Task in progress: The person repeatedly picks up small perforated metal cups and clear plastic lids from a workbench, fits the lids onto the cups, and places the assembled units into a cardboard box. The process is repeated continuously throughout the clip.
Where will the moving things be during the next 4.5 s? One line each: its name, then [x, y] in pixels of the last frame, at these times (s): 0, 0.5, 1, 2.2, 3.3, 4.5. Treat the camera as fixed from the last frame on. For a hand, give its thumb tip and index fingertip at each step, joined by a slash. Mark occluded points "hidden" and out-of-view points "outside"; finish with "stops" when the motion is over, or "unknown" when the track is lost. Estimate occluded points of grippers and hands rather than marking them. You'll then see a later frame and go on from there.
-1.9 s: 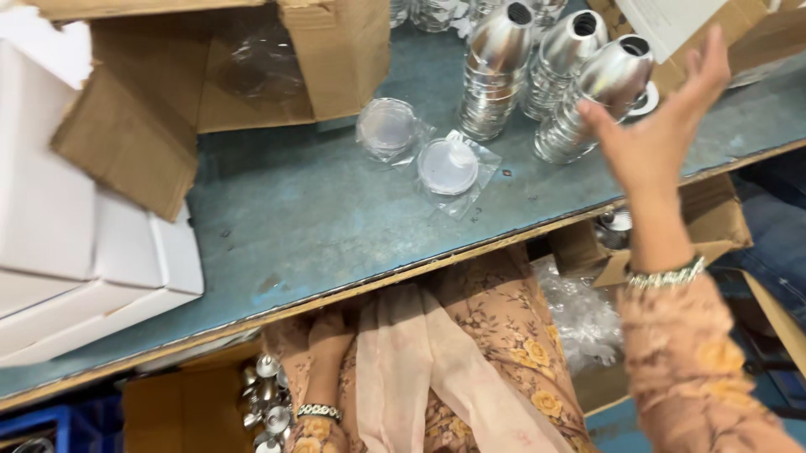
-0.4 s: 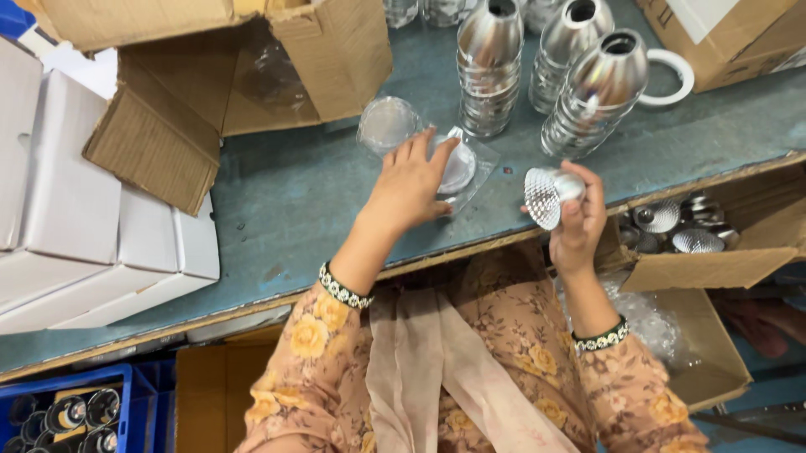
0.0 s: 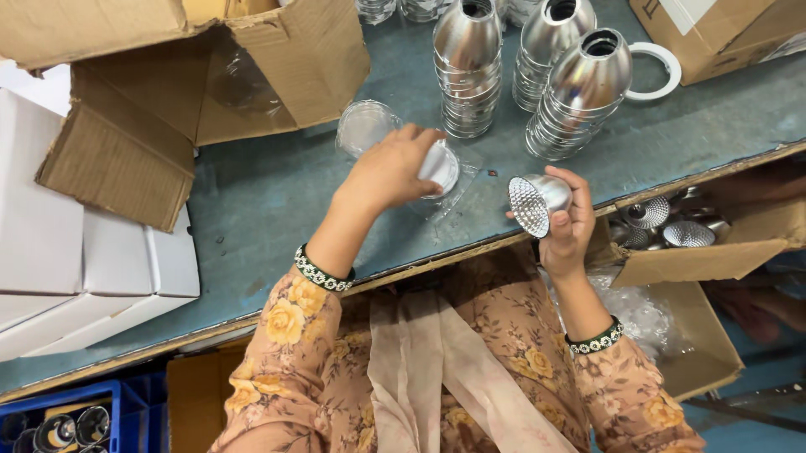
dimpled silver metal cup: [538, 203] [545, 196] [565, 188] [486, 316] [474, 345] [462, 342]
clear round plastic lid: [435, 167] [368, 246] [384, 244] [442, 352] [464, 356] [455, 351]
left hand: [437, 194]/[443, 133] [331, 244]/[355, 183] [387, 281]/[361, 218] [436, 394]/[417, 323] [448, 387]/[423, 326] [441, 377]/[416, 323]
right hand: [560, 215]/[551, 169] [564, 216]/[555, 169] [573, 208]/[566, 169] [481, 337]/[476, 293] [469, 349]/[464, 311] [453, 340]/[449, 308]

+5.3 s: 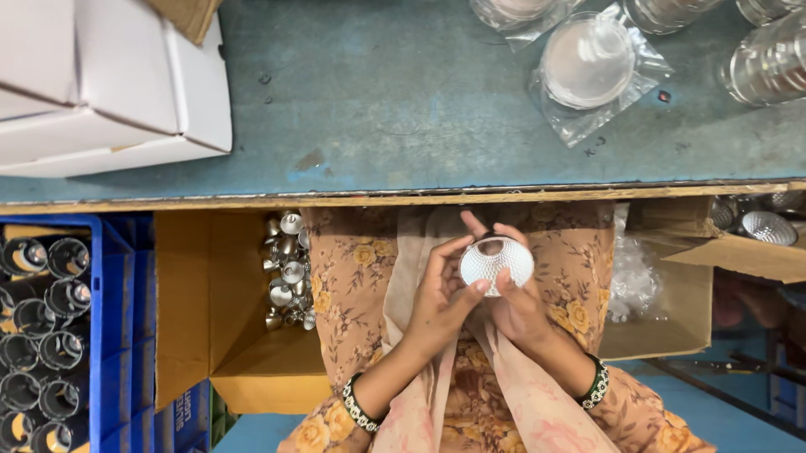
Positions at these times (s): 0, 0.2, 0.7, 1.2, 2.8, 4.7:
dimpled silver metal cup: [496, 264] [501, 264] [503, 272] [506, 284] [767, 213] hidden
clear round plastic lid: [496, 267] [501, 269] [503, 280] [506, 285] [767, 213] hidden
left hand: [488, 282]/[468, 235] [487, 285]/[481, 241] [493, 287]/[488, 243] [496, 286]/[499, 249] [492, 298]/[493, 273] [445, 147]/[447, 123]
right hand: [504, 268]/[497, 223] [502, 277]/[504, 234] [513, 273]/[522, 262] [513, 288]/[521, 259] [764, 217]/outside unknown

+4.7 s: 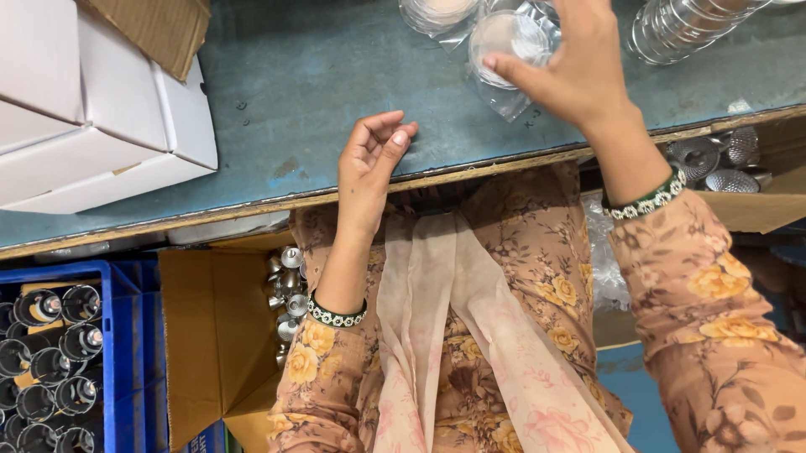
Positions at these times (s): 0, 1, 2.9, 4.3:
dimpled silver metal cup: hidden hidden outside [496, 230]
clear round plastic lid: hidden [372, 86] [397, 115] [477, 230]
left hand: [401, 134]/[401, 115] [354, 90]/[364, 50] [400, 118]/[386, 67] [490, 271]/[480, 208]

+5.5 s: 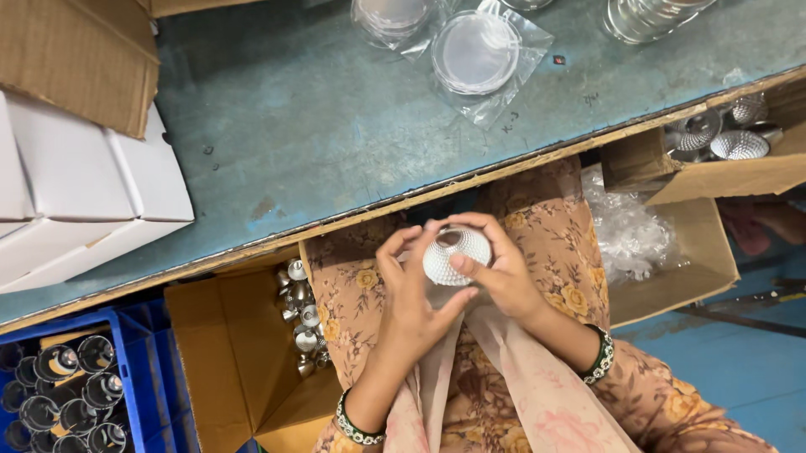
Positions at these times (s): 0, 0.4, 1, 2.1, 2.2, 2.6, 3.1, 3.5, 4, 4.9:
dimpled silver metal cup: [456, 254] [465, 256] [482, 266] [470, 272] [473, 272] [480, 268] [488, 260] [478, 272] [489, 250] [492, 252]
clear round plastic lid: [455, 258] [465, 259] [481, 269] [471, 272] [473, 272] [480, 268] [489, 260] [478, 273] [489, 249] [491, 251]
left hand: [467, 292]/[429, 228] [458, 276]/[440, 230] [471, 280]/[458, 235] [461, 258]/[466, 244] [465, 257]/[470, 243] [472, 253]/[477, 240] [481, 262]/[475, 237] [470, 262]/[468, 246] [474, 249]/[470, 230] [481, 241]/[483, 226]
right hand: [453, 258]/[452, 220] [467, 264]/[467, 227] [477, 260]/[477, 243] [477, 261]/[476, 247] [480, 260]/[480, 247] [486, 254]/[486, 246] [506, 251]/[503, 235] [479, 258]/[471, 251] [495, 239]/[489, 224] [497, 236]/[494, 227]

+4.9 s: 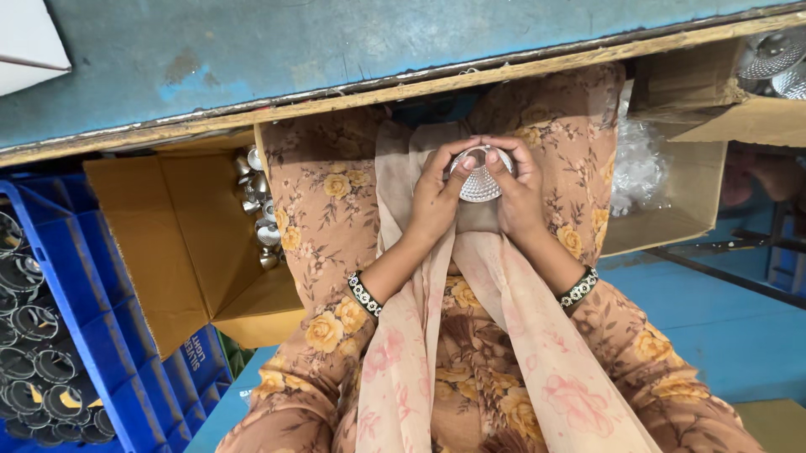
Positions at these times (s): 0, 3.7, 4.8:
dimpled silver metal cup: [480, 174] hidden outside
clear round plastic lid: hidden outside [392, 2]
left hand: [471, 161]/[476, 143] outside [375, 46]/outside
right hand: [490, 157]/[487, 145] [512, 124]/[517, 116] outside

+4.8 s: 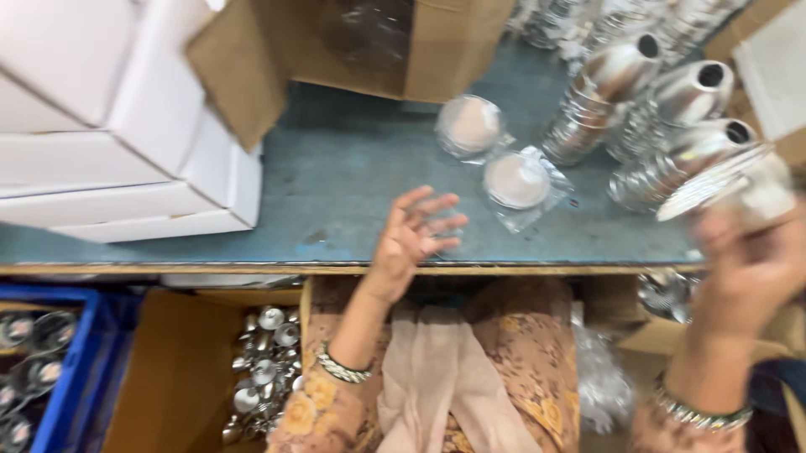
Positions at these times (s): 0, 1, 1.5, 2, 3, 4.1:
dimpled silver metal cup: [739, 186] [496, 296] [482, 296] [468, 294] [474, 301] [484, 319]
clear round plastic lid: [435, 226] [479, 299] [471, 299] [458, 296] [472, 307] [484, 323]
left hand: [434, 244]/[427, 187] [487, 347]/[491, 286] [487, 343]/[485, 284] [477, 339]/[470, 277] [477, 334]/[452, 265] [477, 332]/[472, 292]
right hand: [692, 215]/[718, 195] [506, 315]/[508, 293] [505, 311]/[521, 280] [492, 307]/[494, 275] [476, 309]/[487, 274] [518, 312]/[513, 297]

